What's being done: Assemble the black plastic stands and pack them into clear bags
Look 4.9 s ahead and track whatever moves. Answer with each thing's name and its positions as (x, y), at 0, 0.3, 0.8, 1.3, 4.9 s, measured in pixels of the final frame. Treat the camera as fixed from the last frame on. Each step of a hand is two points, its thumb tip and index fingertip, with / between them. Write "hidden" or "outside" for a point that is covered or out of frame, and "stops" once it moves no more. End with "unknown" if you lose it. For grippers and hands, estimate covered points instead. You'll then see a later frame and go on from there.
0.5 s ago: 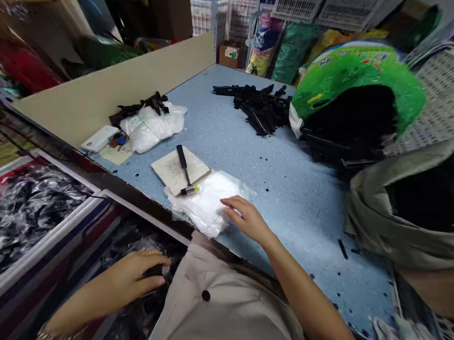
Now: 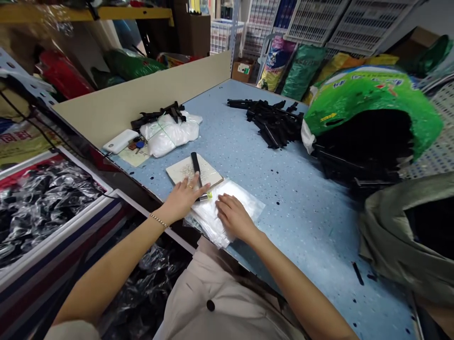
small hammer with black handle: (198, 174) (197, 172) (197, 171) (195, 175) (279, 135)
left hand: (186, 198)/(207, 185) (189, 200)/(204, 190) (196, 199)/(206, 185) (193, 200)/(202, 190) unknown
right hand: (220, 214)/(214, 205) (220, 215)/(215, 206) (220, 216)/(215, 206) (208, 212)/(207, 208) (293, 144)/(290, 143)

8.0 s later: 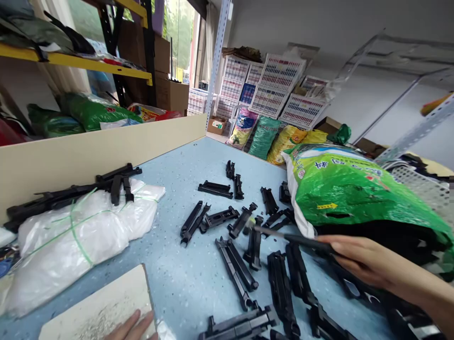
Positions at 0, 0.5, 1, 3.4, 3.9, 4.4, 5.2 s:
small hammer with black handle: (291, 238) (231, 190) (276, 250) hidden hidden hidden outside
black plastic stand: hidden hidden hidden (272, 165) (268, 185) (261, 238) hidden
right hand: (325, 243)/(313, 243) (237, 192)/(234, 194) (308, 265)/(296, 256) (279, 176)/(279, 174) (271, 191)/(273, 189) (272, 259)/(264, 254) unknown

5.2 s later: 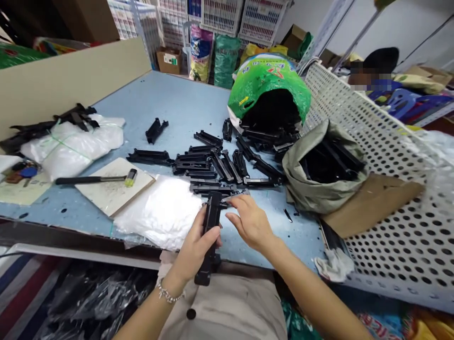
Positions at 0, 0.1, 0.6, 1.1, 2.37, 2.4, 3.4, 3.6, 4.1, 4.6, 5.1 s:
black plastic stand: (210, 236) (216, 255) (226, 249) (256, 218) stops
black plastic stand: hidden hidden (226, 203) (228, 188) (219, 217) (219, 217) (215, 205) (216, 207) (230, 230) (245, 221) (245, 221)
black plastic stand: hidden hidden hidden hidden (218, 183) (218, 183) (218, 183) (218, 183) (214, 186) (224, 203) (210, 213)
left hand: (217, 227)/(213, 210) (223, 236)/(219, 217) (225, 229)/(230, 234) (232, 207)/(224, 193) (226, 211)/(219, 191) (226, 211)/(221, 192) (219, 206)/(212, 189) (215, 198)/(214, 187) (224, 214)/(219, 215) (226, 202)/(224, 189) (215, 204)/(212, 208)
right hand: (231, 217)/(227, 207) (229, 218)/(226, 213) (223, 257)/(228, 258) (238, 200)/(236, 197) (231, 204)/(231, 204) (232, 205)/(232, 205) (229, 204)/(228, 215) (221, 238)/(227, 239) (224, 194)/(222, 191) (231, 195)/(230, 199) (242, 196)/(240, 198)

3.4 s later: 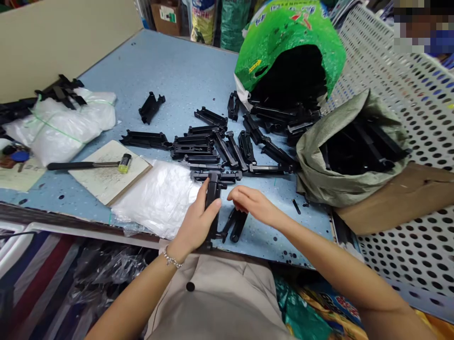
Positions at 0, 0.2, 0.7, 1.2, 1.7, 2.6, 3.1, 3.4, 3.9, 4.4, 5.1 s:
black plastic stand: (212, 203) (213, 205) (230, 225) (262, 211) stops
black plastic stand: (216, 175) (216, 175) (214, 176) (222, 203) (208, 207) hidden hidden (240, 214) stops
black plastic stand: (266, 170) (266, 170) (266, 170) (266, 170) (266, 170) (227, 207) (222, 220) (218, 215) (212, 204) (223, 215) (227, 206)
black plastic stand: (246, 147) (246, 147) (246, 147) (246, 147) (246, 147) (246, 147) (246, 147) (246, 147) (246, 147) (255, 154) (234, 205)
left hand: (219, 200)/(212, 179) (215, 191)/(214, 177) (226, 205)/(221, 205) (226, 196)/(225, 179) (215, 195)/(213, 197) (238, 196)/(234, 192) (234, 201)/(236, 213) (233, 200)/(229, 204) (215, 186)/(223, 194) (218, 206)/(216, 198) (236, 197)/(236, 189)
right hand: (230, 198)/(229, 208) (220, 235)/(227, 233) (226, 182)/(225, 179) (232, 187)/(232, 190) (246, 187)/(244, 188) (242, 181)/(241, 191) (240, 195)/(246, 201) (239, 191)/(240, 195) (218, 238)/(225, 235) (256, 163)/(257, 164) (247, 186)/(245, 182)

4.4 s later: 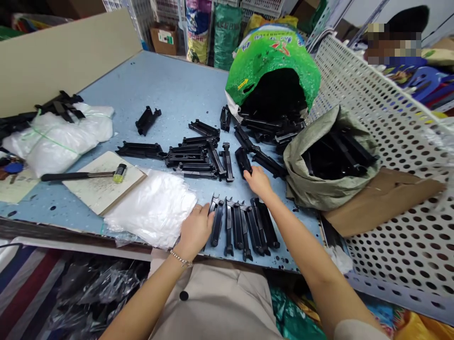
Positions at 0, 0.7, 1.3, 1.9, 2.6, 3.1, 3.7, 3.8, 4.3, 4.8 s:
black plastic stand: (216, 222) (219, 213) (223, 204) (223, 204) (223, 204) (223, 204) (223, 204) (223, 204) (223, 204) (217, 208)
black plastic stand: (243, 162) (216, 206) (207, 210) (200, 217) (189, 192) (148, 187) (152, 215) (150, 211) (46, 307) hidden
clear plastic bag: hidden hidden hidden hidden (165, 201) (150, 205) (155, 203) (157, 203) (72, 279) hidden
left hand: (210, 212)/(209, 205) (225, 202)/(226, 195) (208, 198)/(214, 208) (199, 202)/(218, 212) (174, 198)/(172, 200) (157, 197)/(156, 202) (145, 218)/(152, 190) (153, 235)/(162, 205) (81, 312)/(94, 294) (165, 209)/(163, 207)
right hand: (247, 170)/(248, 172) (236, 192)/(234, 188) (230, 232)/(231, 231) (236, 218)/(233, 194) (203, 214)/(207, 202) (172, 201)/(172, 200) (182, 215)/(172, 237) (180, 214)/(174, 235) (197, 228)/(196, 220) (224, 218)/(224, 198)

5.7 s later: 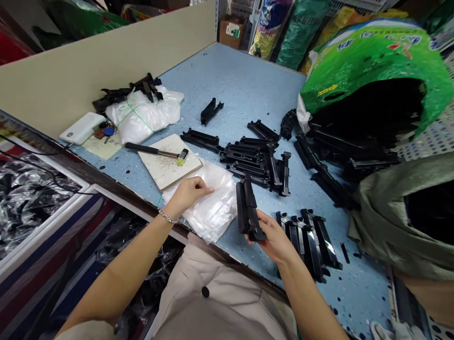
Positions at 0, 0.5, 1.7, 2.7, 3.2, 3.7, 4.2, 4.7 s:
black plastic stand: (292, 238) (292, 238) (292, 238) (293, 254) (280, 242) (244, 232) (236, 213) (211, 247)
black plastic stand: (249, 209) (231, 208) (228, 207) (127, 246) hidden hidden hidden hidden
clear plastic bag: (214, 195) (211, 199) (209, 195) (137, 244) hidden hidden hidden hidden
clear plastic bag: hidden hidden hidden hidden (215, 201) (212, 206) (223, 199) (206, 222)
left hand: (214, 190)/(205, 195) (212, 194)/(206, 194) (197, 200)/(208, 183) (131, 243)/(136, 241) (218, 208)/(218, 212) (211, 202)/(207, 199) (215, 219)/(234, 205) (217, 273)/(227, 264)
right hand: (249, 219)/(243, 217) (242, 221)/(236, 222) (239, 220)/(219, 217) (280, 240)/(277, 237) (282, 248)/(280, 235) (245, 236)/(237, 240) (232, 219)/(228, 223) (216, 246)/(208, 253)

